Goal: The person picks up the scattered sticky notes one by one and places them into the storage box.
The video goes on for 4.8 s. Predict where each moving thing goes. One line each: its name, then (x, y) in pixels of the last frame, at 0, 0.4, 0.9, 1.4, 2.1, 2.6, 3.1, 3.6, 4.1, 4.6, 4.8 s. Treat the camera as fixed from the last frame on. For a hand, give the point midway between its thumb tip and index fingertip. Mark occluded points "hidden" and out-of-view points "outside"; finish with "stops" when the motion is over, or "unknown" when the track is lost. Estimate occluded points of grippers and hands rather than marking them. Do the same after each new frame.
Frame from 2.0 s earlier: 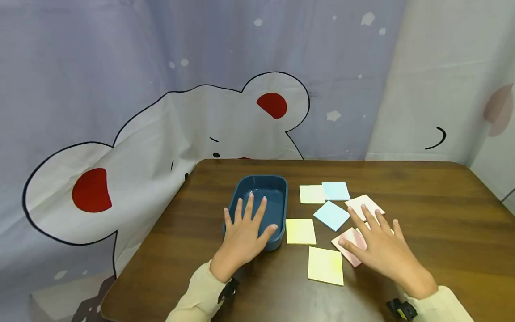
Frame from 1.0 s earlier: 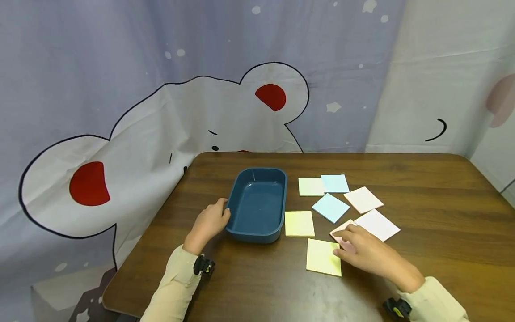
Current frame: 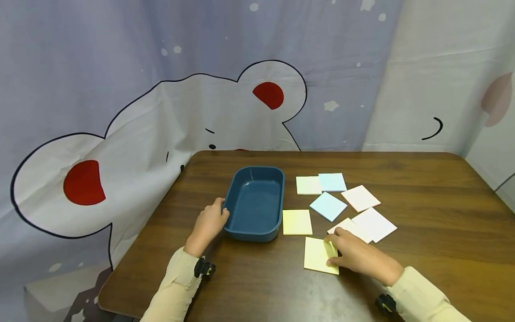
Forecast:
yellow sticky note pad: (321, 255) (321, 255) (321, 256) (321, 255) (321, 256) (322, 256) (322, 258) (318, 258) (282, 213) (253, 205) (250, 207)
right hand: (324, 252) (323, 251) (326, 253) (328, 255) (326, 255) (329, 248) (329, 246) (320, 242) (289, 200) (260, 194) (257, 197)

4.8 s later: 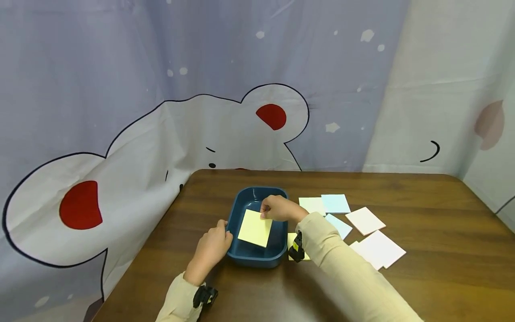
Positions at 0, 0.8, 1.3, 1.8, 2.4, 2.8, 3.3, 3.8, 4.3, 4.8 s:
yellow sticky note pad: (255, 228) (253, 243) stops
right hand: (262, 217) (256, 231) (260, 235) (262, 233) (262, 234) (262, 233) (272, 235) (319, 235) (347, 250) (355, 253)

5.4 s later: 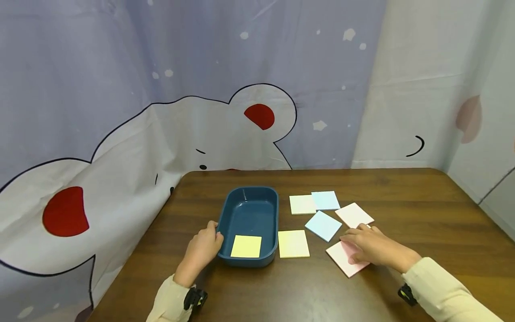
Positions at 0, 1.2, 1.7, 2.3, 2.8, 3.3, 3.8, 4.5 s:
pink sticky note pad: (348, 257) (351, 261) (353, 259) (350, 260) (330, 239) (295, 222) (270, 225) (248, 233)
right hand: (342, 249) (349, 250) (352, 248) (349, 249) (330, 226) (298, 210) (274, 213) (251, 220)

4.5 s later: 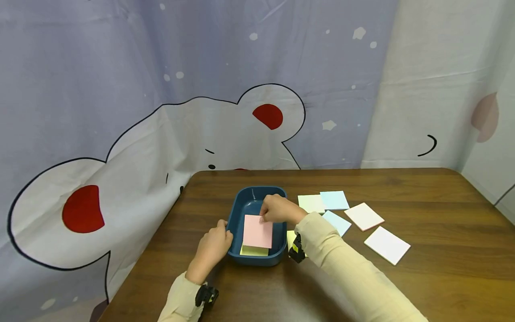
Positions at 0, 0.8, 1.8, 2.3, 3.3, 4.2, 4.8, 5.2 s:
pink sticky note pad: (257, 232) (254, 241) (256, 244) (255, 244) (255, 245) (257, 249) stops
right hand: (260, 219) (255, 229) (258, 231) (257, 231) (261, 231) (277, 228) (323, 226) (363, 230)

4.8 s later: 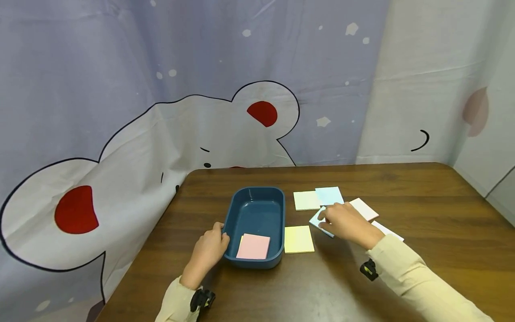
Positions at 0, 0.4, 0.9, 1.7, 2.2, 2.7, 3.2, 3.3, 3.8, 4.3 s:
pale green sticky note pad: (383, 238) (383, 238) (383, 238) (383, 238) (381, 240) (381, 240) (383, 241) (383, 242) (368, 236) (327, 220)
right hand: (318, 222) (357, 225) (383, 238) (386, 236) (388, 238) (387, 237) (391, 236) (390, 236) (373, 227) (332, 210)

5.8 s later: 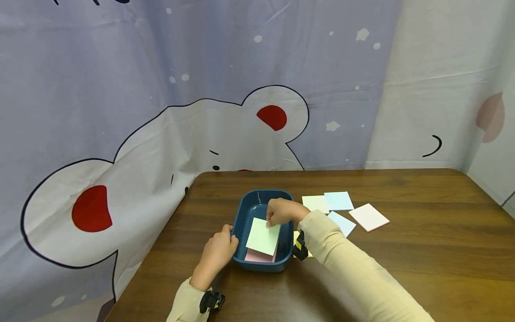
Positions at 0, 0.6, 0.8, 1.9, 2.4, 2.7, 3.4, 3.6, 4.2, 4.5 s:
pale green sticky note pad: (263, 236) (261, 246) (261, 246) stops
right hand: (269, 225) (264, 232) (265, 235) (267, 239) (267, 241) (270, 238) (280, 234) (284, 230) (303, 230) (303, 234)

